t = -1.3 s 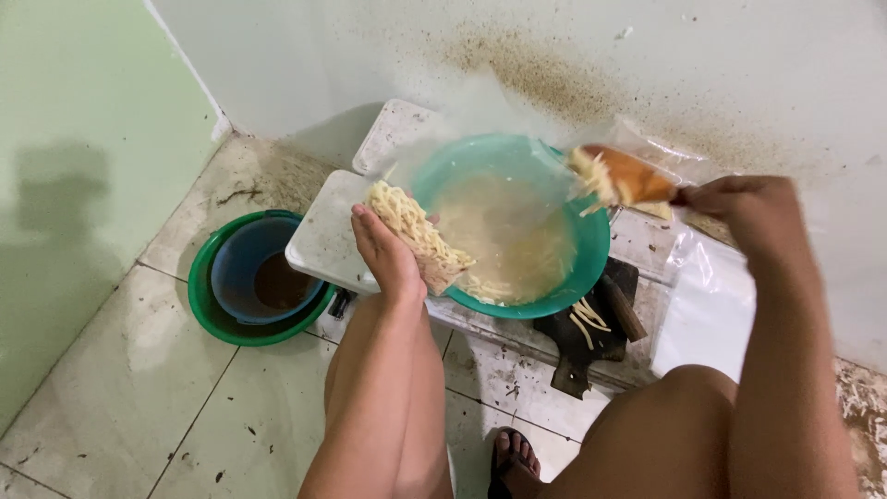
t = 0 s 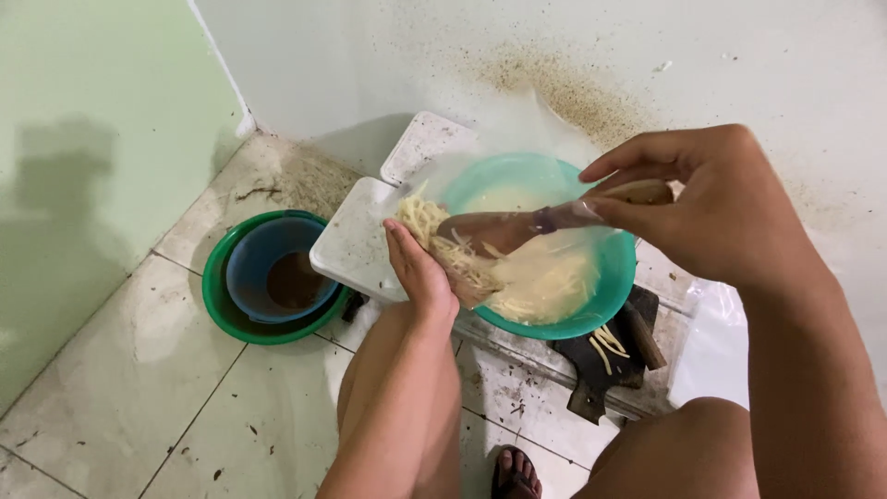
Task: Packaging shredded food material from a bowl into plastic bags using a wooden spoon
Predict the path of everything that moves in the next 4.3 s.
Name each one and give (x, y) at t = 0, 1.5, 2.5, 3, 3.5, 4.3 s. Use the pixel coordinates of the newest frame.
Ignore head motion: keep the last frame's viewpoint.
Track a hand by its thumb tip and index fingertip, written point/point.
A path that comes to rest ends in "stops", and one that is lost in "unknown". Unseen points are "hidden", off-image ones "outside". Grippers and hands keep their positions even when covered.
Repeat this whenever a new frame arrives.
wooden spoon with red band: (545, 220) (570, 228) (589, 229) (677, 170) (615, 237) (644, 257)
clear plastic bag of shredded food: (485, 222) (500, 226) (506, 232) (479, 232) (467, 226) (448, 215)
left hand: (386, 229)/(414, 206) (401, 231)/(435, 221) (412, 233)/(435, 220) (385, 231)/(410, 219) (381, 228)/(409, 210) (378, 229)/(417, 213)
right hand: (601, 211)/(597, 177) (613, 199)/(621, 183) (635, 200)/(652, 181) (780, 142)/(780, 141) (652, 224)/(659, 224) (696, 239)/(702, 232)

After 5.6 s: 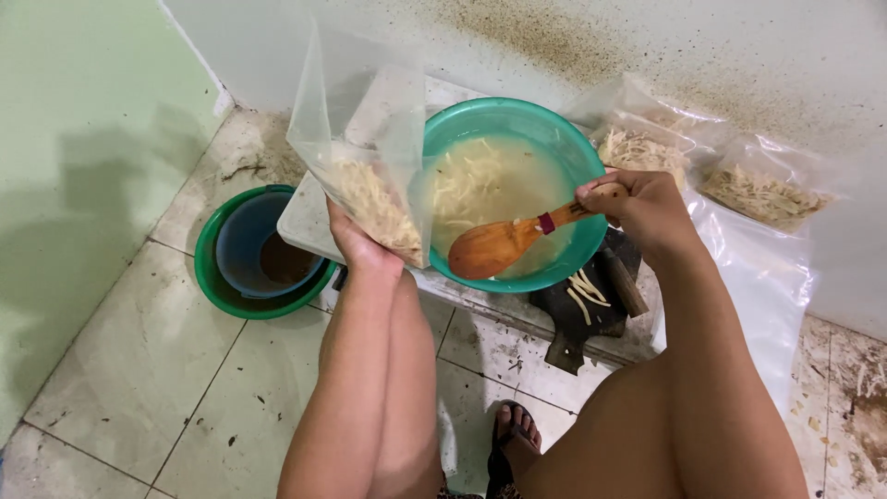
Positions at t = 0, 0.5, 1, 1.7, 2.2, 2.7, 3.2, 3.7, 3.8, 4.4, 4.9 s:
wooden spoon with red band: (538, 226) (554, 234) (575, 191) (591, 188) (598, 172) (566, 188) (549, 216) (544, 216) (534, 220) (525, 225) (518, 226)
clear plastic bag of shredded food: (367, 159) (373, 161) (386, 164) (417, 178) (381, 240) (465, 284) (343, 199) (341, 180) (339, 180) (341, 174) (346, 174)
left hand: (324, 183)/(357, 167) (323, 181)/(358, 165) (329, 183)/(364, 169) (310, 205)/(343, 171) (424, 255)/(406, 212) (381, 187)/(461, 202) (331, 193)/(402, 178) (330, 197)/(392, 169) (330, 197)/(392, 171) (326, 195)/(392, 171) (334, 201)/(393, 178)
right hand: (581, 197)/(583, 189) (595, 205)/(597, 199) (602, 174)/(614, 162) (620, 193)/(613, 179) (637, 178)/(622, 167) (599, 193)/(593, 186) (585, 202)/(581, 209) (578, 207)/(570, 206) (564, 214)/(559, 212) (561, 216)/(549, 216) (549, 217)/(540, 216)

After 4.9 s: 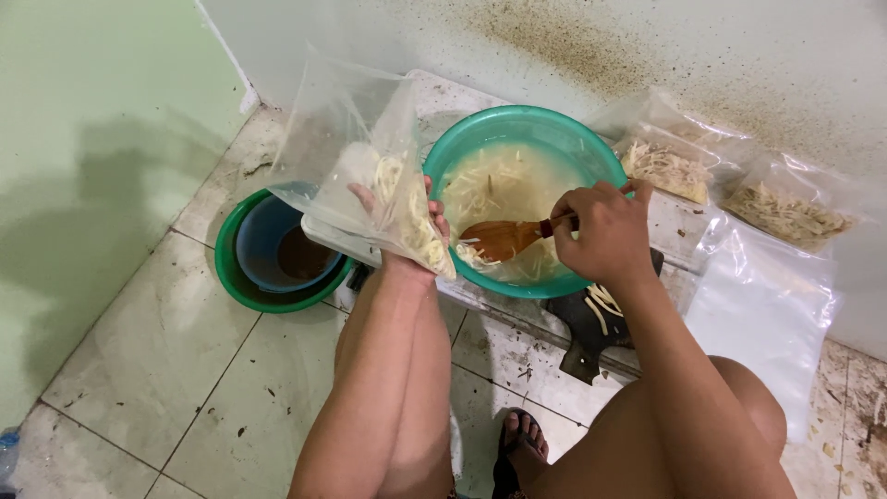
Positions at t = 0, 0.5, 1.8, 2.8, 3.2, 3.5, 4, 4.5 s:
wooden spoon with red band: (538, 231) (547, 226) (549, 236) (540, 233) (538, 228) (564, 218) (547, 234) (556, 236)
clear plastic bag of shredded food: (369, 173) (366, 173) (368, 171) (376, 174) (371, 169) (372, 167) (375, 170) (416, 185)
right hand: (569, 224)/(560, 222) (585, 221)/(573, 222) (581, 225)/(575, 231) (576, 219)/(566, 221) (569, 218)/(561, 227) (599, 211)/(586, 213) (577, 225)/(572, 224) (585, 228)/(580, 227)

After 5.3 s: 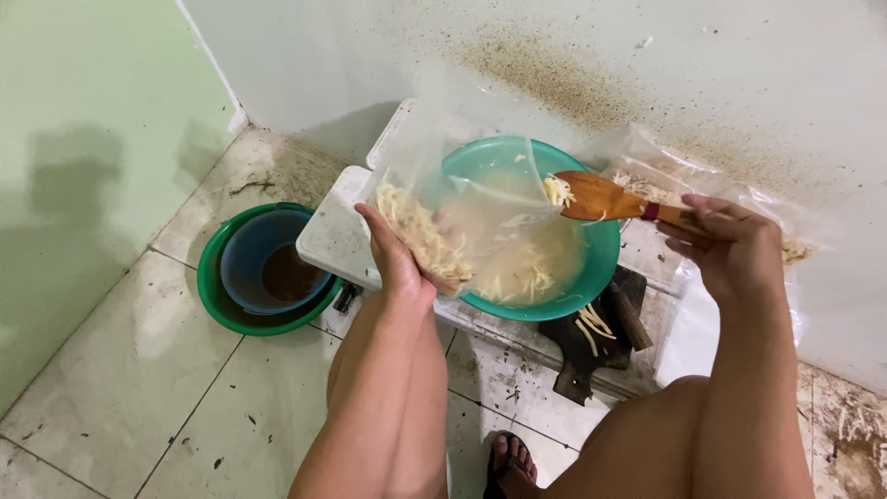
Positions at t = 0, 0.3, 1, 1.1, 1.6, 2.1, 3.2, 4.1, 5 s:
wooden spoon with red band: (638, 208) (656, 196) (740, 166) (758, 162) (645, 197) (570, 241) (579, 250) (603, 251) (630, 239)
clear plastic bag of shredded food: (450, 208) (467, 210) (494, 215) (495, 213) (508, 221) (514, 237) (516, 239) (516, 239) (522, 233)
left hand: (357, 214)/(399, 188) (374, 207)/(405, 193) (365, 222)/(423, 191) (366, 222)/(423, 191) (393, 227)/(440, 200) (406, 237)/(444, 207) (430, 230)/(431, 216) (417, 234)/(442, 216) (421, 230)/(449, 216)
right hand: (711, 215)/(690, 198) (729, 193)/(714, 193) (849, 181)/(833, 173) (869, 179)/(850, 164) (742, 165)/(732, 174) (605, 228)/(613, 210) (629, 230)/(629, 218) (659, 238)/(664, 223) (680, 231)/(688, 215)

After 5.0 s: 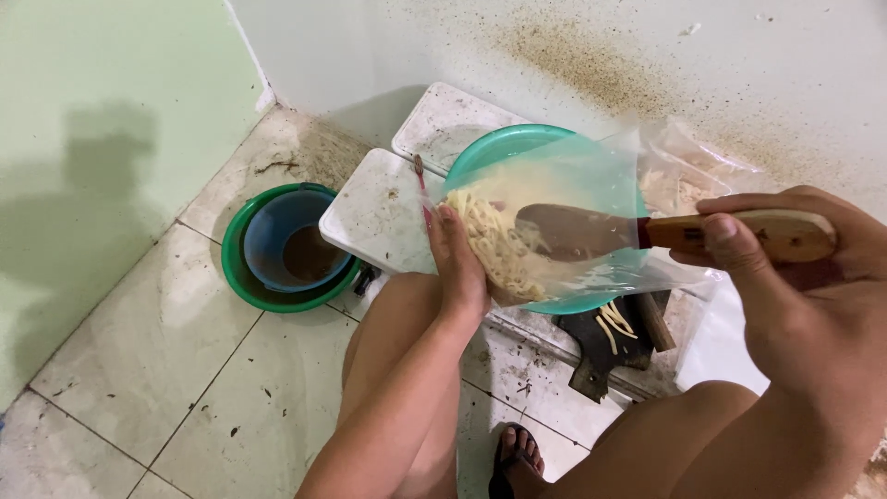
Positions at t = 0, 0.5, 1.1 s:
wooden spoon with red band: (658, 233) (781, 183) (657, 239)
clear plastic bag of shredded food: (543, 225) (506, 170) (523, 109)
left hand: (441, 216)/(470, 205) (414, 150)/(425, 147) (475, 54)/(456, 39)
right hand: (712, 226)/(722, 211) outside (725, 227)/(717, 224)

